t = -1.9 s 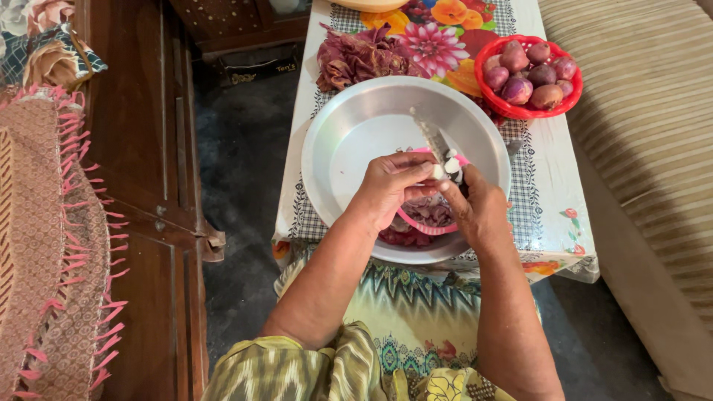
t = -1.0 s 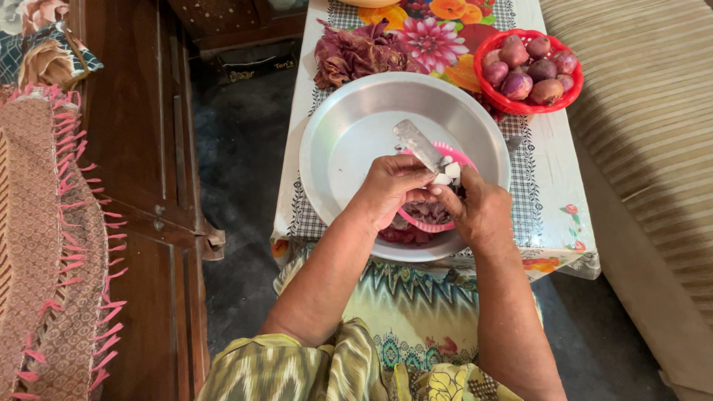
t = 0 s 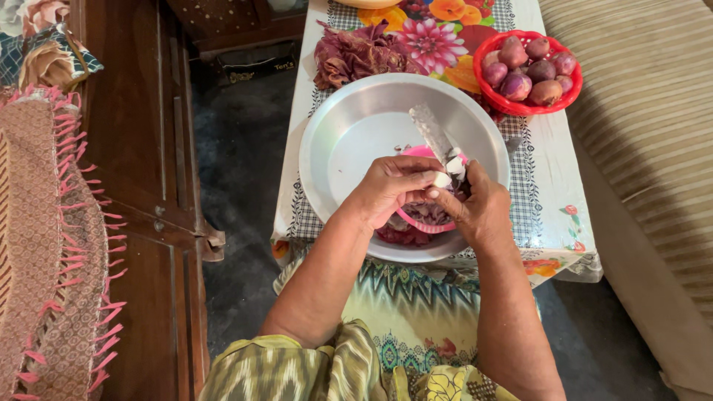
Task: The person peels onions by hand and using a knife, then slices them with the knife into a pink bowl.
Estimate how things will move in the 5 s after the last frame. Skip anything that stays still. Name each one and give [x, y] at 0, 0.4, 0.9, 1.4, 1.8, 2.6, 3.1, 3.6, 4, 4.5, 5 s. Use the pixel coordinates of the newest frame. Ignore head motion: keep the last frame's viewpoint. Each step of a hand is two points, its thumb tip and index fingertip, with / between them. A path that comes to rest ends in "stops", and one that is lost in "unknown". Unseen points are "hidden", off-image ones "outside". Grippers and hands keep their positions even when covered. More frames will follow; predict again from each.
kitchen knife: [441, 147] [438, 152] [427, 155] [426, 156] [440, 151] [458, 138] [446, 135] [449, 135] [445, 137] [443, 143] [456, 127]
peeled onion piece: [441, 179] [441, 183] [436, 180] [435, 181] [441, 183] [436, 169] [439, 169] [440, 170] [442, 170] [444, 168] [442, 161]
left hand: [427, 174]/[438, 168] [427, 177]/[437, 172] [425, 175]/[434, 167] [426, 173]/[435, 162] [428, 177]/[437, 170] [428, 171]/[437, 156] [432, 174]/[439, 160] [434, 174]/[441, 162] [433, 171]/[439, 160] [438, 170]/[444, 155] [432, 168]/[439, 149]
right hand: [428, 190]/[460, 181] [427, 195]/[460, 184] [428, 187]/[452, 179] [435, 182]/[446, 177] [426, 196]/[460, 177] [458, 174]/[461, 176] [437, 177]/[456, 180] [437, 179]/[458, 180] [443, 175]/[443, 167] [454, 167]/[444, 191] [442, 170]/[444, 162]

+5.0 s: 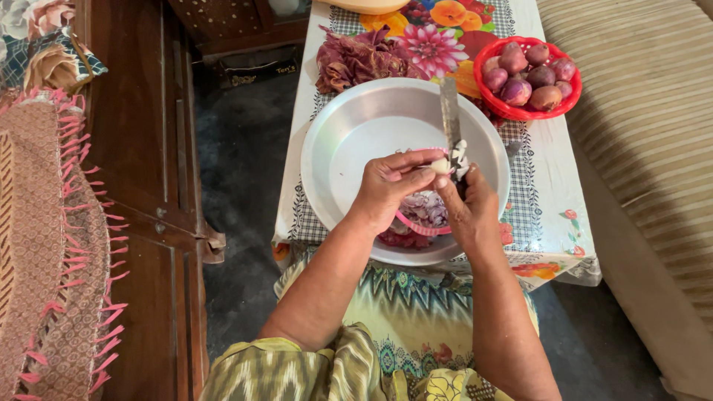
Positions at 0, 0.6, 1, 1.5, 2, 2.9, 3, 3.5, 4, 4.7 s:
kitchen knife: [453, 134] [441, 147] [436, 153] [448, 141] [450, 141] [446, 142] [445, 143] [437, 148] [441, 141] [439, 148]
right hand: [440, 175]/[442, 168] [438, 187]/[452, 180] [440, 185]/[445, 186] [460, 175]/[447, 188] [430, 190]/[453, 175] [434, 191]/[449, 181] [436, 190]/[448, 183] [435, 183]/[434, 176] [430, 187]/[441, 178] [434, 184]/[437, 182]

